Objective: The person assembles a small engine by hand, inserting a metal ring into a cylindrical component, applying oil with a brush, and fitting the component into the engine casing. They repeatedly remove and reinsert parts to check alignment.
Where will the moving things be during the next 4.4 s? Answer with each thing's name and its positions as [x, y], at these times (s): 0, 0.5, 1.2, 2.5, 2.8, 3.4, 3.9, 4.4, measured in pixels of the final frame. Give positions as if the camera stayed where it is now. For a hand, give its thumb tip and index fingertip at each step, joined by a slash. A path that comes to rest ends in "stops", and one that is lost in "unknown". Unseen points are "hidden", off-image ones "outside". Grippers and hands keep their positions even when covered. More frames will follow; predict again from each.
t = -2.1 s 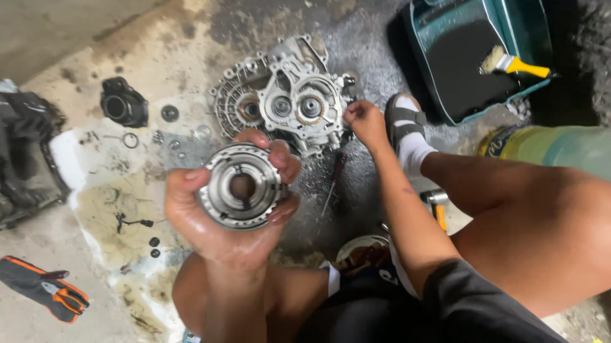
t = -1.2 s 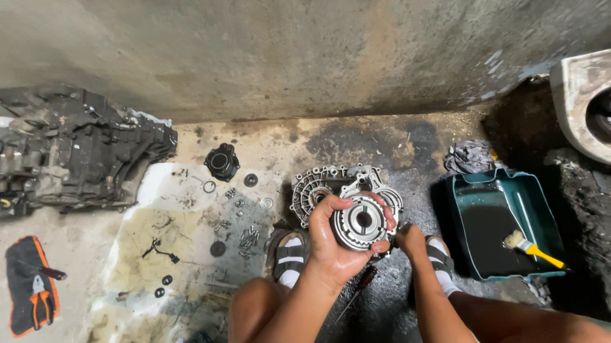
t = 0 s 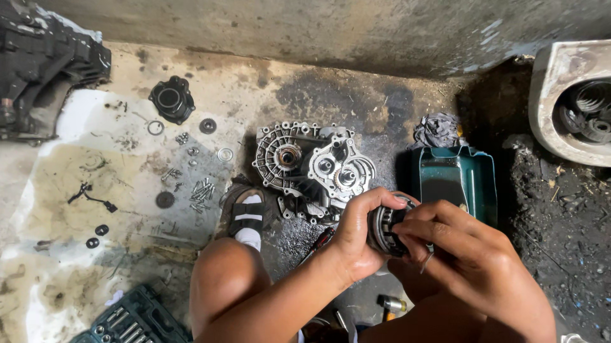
round steel synchronizer gear assembly: [391, 227] [396, 226] [398, 214] [390, 203] [387, 198] [382, 193] stops
thin metal wire spring ring: [427, 260] [426, 256] [427, 248] [413, 242] [417, 238] [413, 232] [403, 239] [435, 237]
left hand: [393, 200]/[410, 206] [396, 195]/[409, 203] [397, 185]/[415, 193] [387, 179]/[405, 179] [383, 177]/[403, 177] [379, 174]/[396, 171] [377, 175]/[394, 170] [368, 172]/[399, 170]
right hand: [416, 256]/[404, 228] [413, 245]/[406, 228] [407, 227]/[408, 211] [397, 219]/[400, 204] [395, 219]/[398, 203] [391, 218]/[388, 204] [390, 218]/[395, 206] [413, 228]/[413, 206]

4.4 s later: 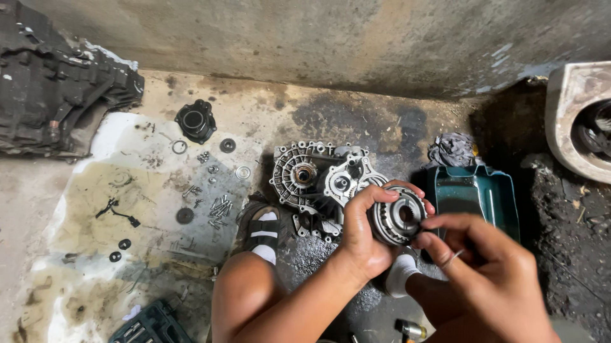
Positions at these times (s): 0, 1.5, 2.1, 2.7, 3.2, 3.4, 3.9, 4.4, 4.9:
round steel synchronizer gear assembly: [398, 215] [400, 238] [401, 252] [404, 279] [408, 291] [410, 298] [410, 315] stops
thin metal wire spring ring: [453, 257] [424, 236] [429, 236] [424, 260] [434, 287] [435, 309] [424, 319] [418, 319] [417, 320]
left hand: [386, 194]/[416, 193] [389, 213]/[422, 216] [392, 227]/[426, 232] [396, 252]/[429, 261] [405, 263]/[439, 281] [408, 268]/[439, 277] [416, 276]/[437, 299] stops
right hand: [430, 249]/[430, 227] [449, 230]/[447, 219] [461, 260]/[451, 238] [453, 294]/[449, 285] [464, 323]/[440, 259] outside/[441, 278] outside/[432, 302] outside/[420, 296] outside/[427, 299]

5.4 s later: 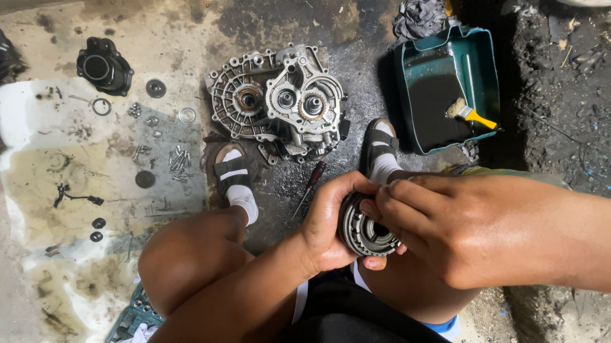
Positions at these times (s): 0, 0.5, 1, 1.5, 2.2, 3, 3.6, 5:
thin metal wire spring ring: [375, 230] [375, 240] [373, 237] [387, 243] [379, 227] [370, 223] [368, 227] [366, 229]
left hand: [371, 180]/[398, 205] [368, 183]/[397, 208] [368, 182]/[395, 208] [368, 180]/[400, 202] [371, 181]/[402, 205] [368, 172]/[403, 196] [367, 176]/[396, 200] [361, 181]/[386, 196]
right hand: [444, 238]/[392, 207] [425, 224]/[362, 212] [426, 219]/[361, 209] [430, 235]/[369, 194] [417, 227]/[396, 221] [410, 231]/[389, 215] [364, 240]/[368, 214] [373, 232]/[367, 212]

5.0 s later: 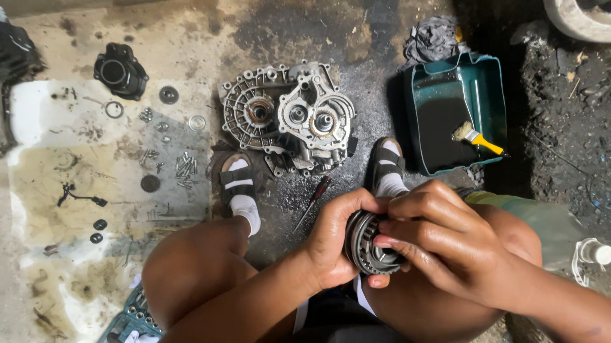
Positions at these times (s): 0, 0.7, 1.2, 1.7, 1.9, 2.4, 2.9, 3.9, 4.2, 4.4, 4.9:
round steel synchronizer gear assembly: [376, 242] [367, 225] [367, 220] [368, 212] [370, 211] [370, 197] [373, 201] [368, 204] [365, 202] [364, 201] [364, 197]
thin metal wire spring ring: [384, 248] [375, 231] [375, 224] [377, 216] [380, 215] [384, 207] [382, 204] [378, 211] [376, 210] [375, 208] [370, 202]
left hand: [378, 199]/[403, 215] [367, 179]/[388, 194] [360, 181]/[395, 194] [361, 176]/[388, 179] [364, 174]/[393, 183] [360, 160]/[393, 175] [365, 166]/[398, 184] [361, 164]/[381, 174] [358, 161]/[376, 172] [357, 162]/[381, 172] [352, 157]/[380, 162]
right hand: [390, 252]/[386, 231] [377, 233]/[372, 213] [385, 267]/[383, 198] [382, 254]/[384, 194] [383, 253]/[383, 179] [411, 235]/[405, 225] [425, 237]/[428, 177] [391, 241]/[380, 195] [391, 243]/[371, 184] [388, 241]/[367, 181] [390, 232]/[372, 185]

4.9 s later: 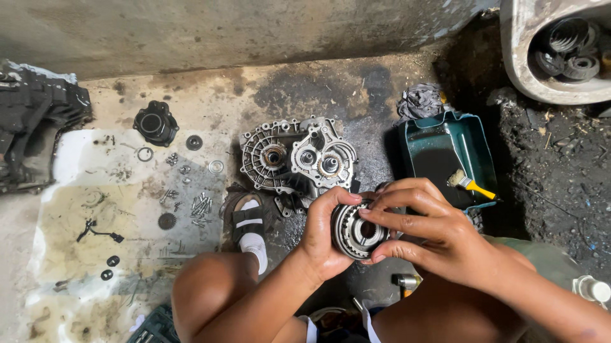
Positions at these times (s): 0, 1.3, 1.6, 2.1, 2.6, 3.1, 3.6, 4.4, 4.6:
round steel synchronizer gear assembly: [362, 230] [347, 189] [352, 194] [367, 204] [363, 222] [366, 227] [362, 240] [365, 227] [365, 230]
left hand: [351, 195]/[374, 200] [321, 170]/[356, 164] [326, 178]/[365, 163] [342, 201]/[347, 180] [354, 226]/[358, 208] [347, 223]/[353, 205] [346, 238]/[353, 228] [353, 226]/[359, 213] [355, 232]/[358, 216]
right hand: [384, 258]/[368, 217] [370, 195]/[351, 198] [379, 197]/[353, 188] [391, 206]/[368, 192] [383, 226]/[364, 210] [387, 227]/[367, 210] [381, 243]/[361, 223] [388, 232]/[368, 209] [392, 240]/[367, 209]

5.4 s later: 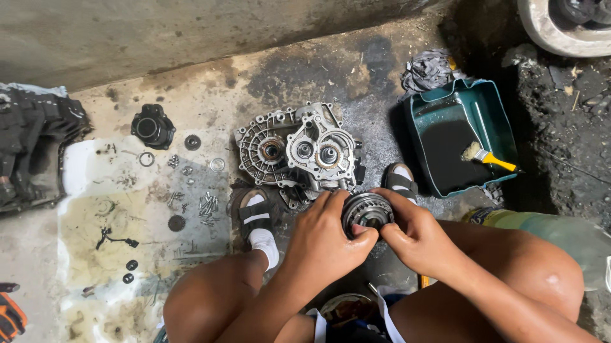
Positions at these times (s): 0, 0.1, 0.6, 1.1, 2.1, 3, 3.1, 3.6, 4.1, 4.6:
round steel synchronizer gear assembly: [367, 215] [366, 214] [366, 212] [347, 193] [344, 182] [341, 175] [343, 176] [347, 181] [357, 188] [354, 188]
left hand: [360, 225]/[347, 201] [359, 223]/[345, 195] [352, 213]/[349, 190] [332, 194]/[339, 167] [335, 181]/[329, 147] [330, 171]/[329, 141] [331, 172]/[329, 142] [346, 185]/[333, 149] [361, 200]/[344, 157] [362, 201]/[341, 159]
right hand: [384, 226]/[372, 191] [383, 226]/[370, 191] [386, 221]/[373, 189] [362, 209]/[360, 171] [356, 206]/[368, 157] [356, 204]/[361, 152] [359, 203]/[366, 152] [363, 205]/[364, 155] [368, 204]/[371, 157] [365, 205]/[365, 158]

